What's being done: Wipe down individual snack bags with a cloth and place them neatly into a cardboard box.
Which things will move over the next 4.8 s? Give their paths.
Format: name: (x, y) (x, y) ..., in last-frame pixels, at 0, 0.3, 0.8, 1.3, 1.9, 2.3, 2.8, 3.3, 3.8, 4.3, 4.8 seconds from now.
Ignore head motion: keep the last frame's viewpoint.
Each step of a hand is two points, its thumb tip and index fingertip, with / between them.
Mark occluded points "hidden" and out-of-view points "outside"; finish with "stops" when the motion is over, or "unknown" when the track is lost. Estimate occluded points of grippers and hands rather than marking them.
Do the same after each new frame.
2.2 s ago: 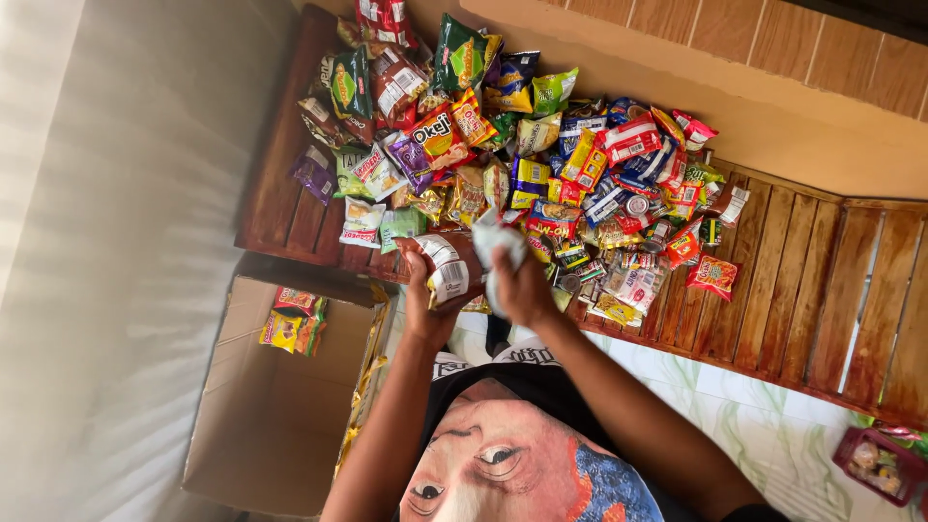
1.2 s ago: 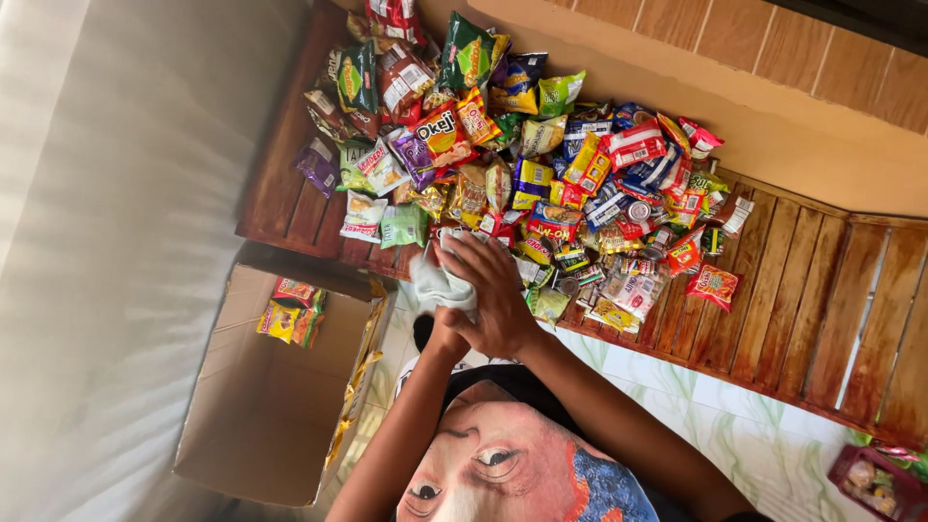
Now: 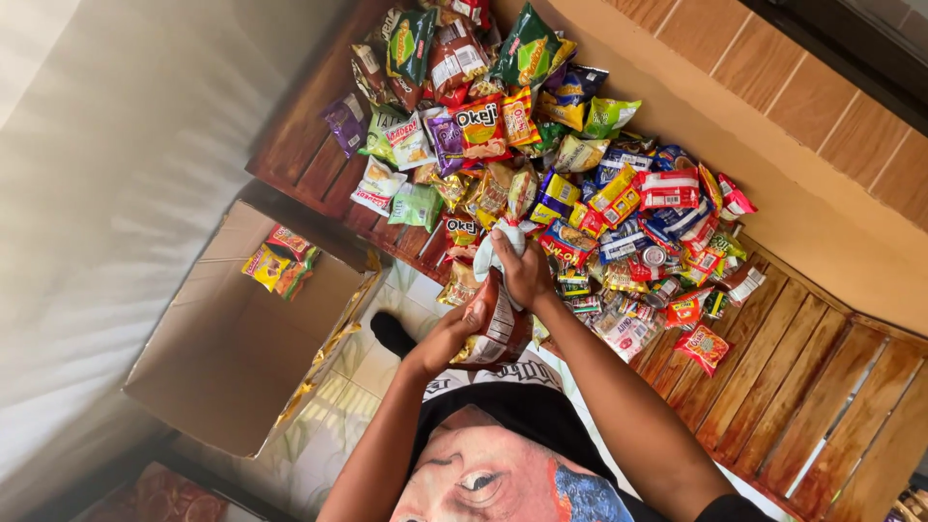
brown chicharron snack bag: (493, 322) (474, 311) (473, 288) (473, 269) (477, 233) (369, 280) (307, 312) (286, 270) (280, 265) stops
light blue cloth: (497, 249) (517, 254) (459, 261) (493, 251) (518, 222) (495, 249) stops
left hand: (483, 310)/(491, 285) (454, 300)/(474, 298) (448, 260)/(471, 264) (444, 254)/(473, 256) (455, 226)/(459, 214) (347, 274)/(357, 276) (273, 311)/(285, 309) (247, 270)/(264, 276) (272, 277)/(243, 286) (283, 287)/(271, 282) (322, 255)/(318, 249)
right hand: (497, 233)/(492, 260) (520, 226)/(512, 248) (454, 259)/(453, 241) (489, 231)/(489, 240) (468, 238)/(481, 218) (377, 265)/(375, 258) (329, 287)/(341, 290) (306, 269)/(309, 278) (312, 255)/(314, 265) (314, 272)/(317, 279) (341, 269)/(339, 267)

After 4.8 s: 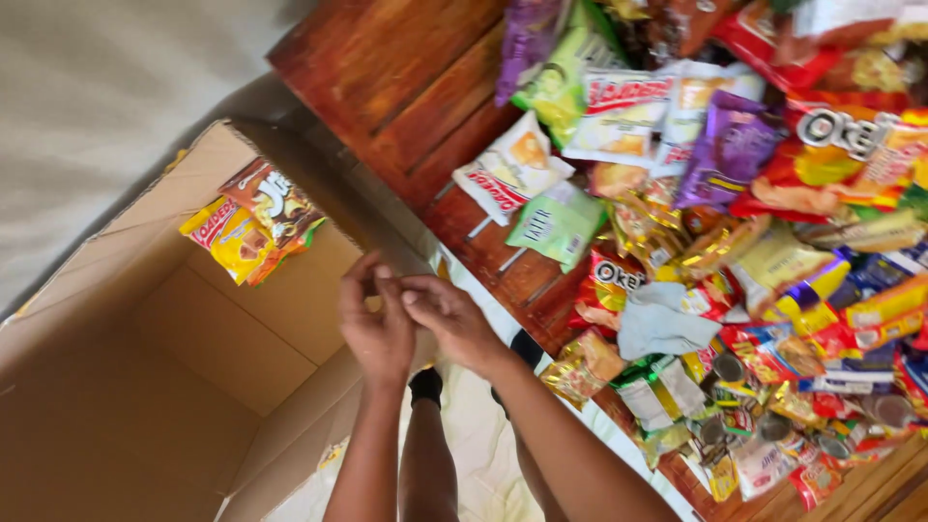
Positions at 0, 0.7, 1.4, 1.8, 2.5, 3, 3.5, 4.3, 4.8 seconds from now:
light green Tater Thins bag: (557, 223) (564, 225) (700, 392) (717, 509) outside outside outside outside outside
left hand: (383, 271)/(373, 255) (547, 245)/(528, 224) (700, 367)/(669, 362) (728, 412)/(695, 441) outside outside outside outside (639, 468)/(650, 480)
right hand: (410, 299)/(398, 286) (576, 267)/(615, 224) (727, 408)/(699, 385) outside outside outside outside outside outside

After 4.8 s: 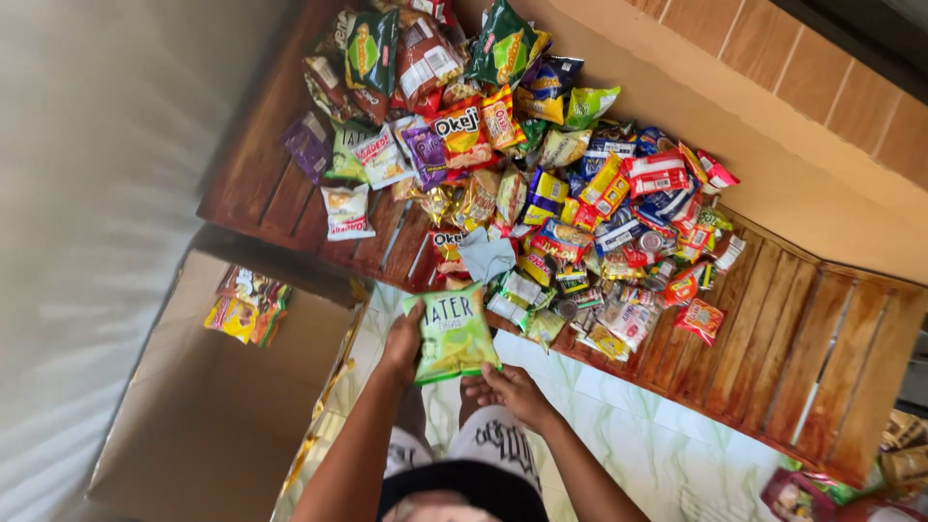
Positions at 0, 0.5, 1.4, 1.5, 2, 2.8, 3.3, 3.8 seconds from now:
light blue cloth: (486, 255) (483, 248) (459, 270) (463, 275) (487, 300) (500, 280) (503, 311) (520, 294)
light green Tater Thins bag: (452, 334) (432, 293) (451, 310) (462, 316) (473, 320) (492, 325) (458, 320) (478, 331)
left hand: (422, 301)/(446, 312) (423, 278)/(423, 278) (443, 296)/(449, 281) (442, 296)/(457, 291) (500, 327)/(482, 297) (517, 365)/(499, 317) (477, 319)/(470, 303) (475, 321)/(460, 298)
right hand: (489, 361)/(471, 368) (477, 255)/(484, 275) (463, 285)/(464, 263) (470, 281)/(467, 267) (493, 309)/(482, 290) (502, 292)/(493, 270) (510, 336)/(499, 310) (516, 298)/(518, 276)

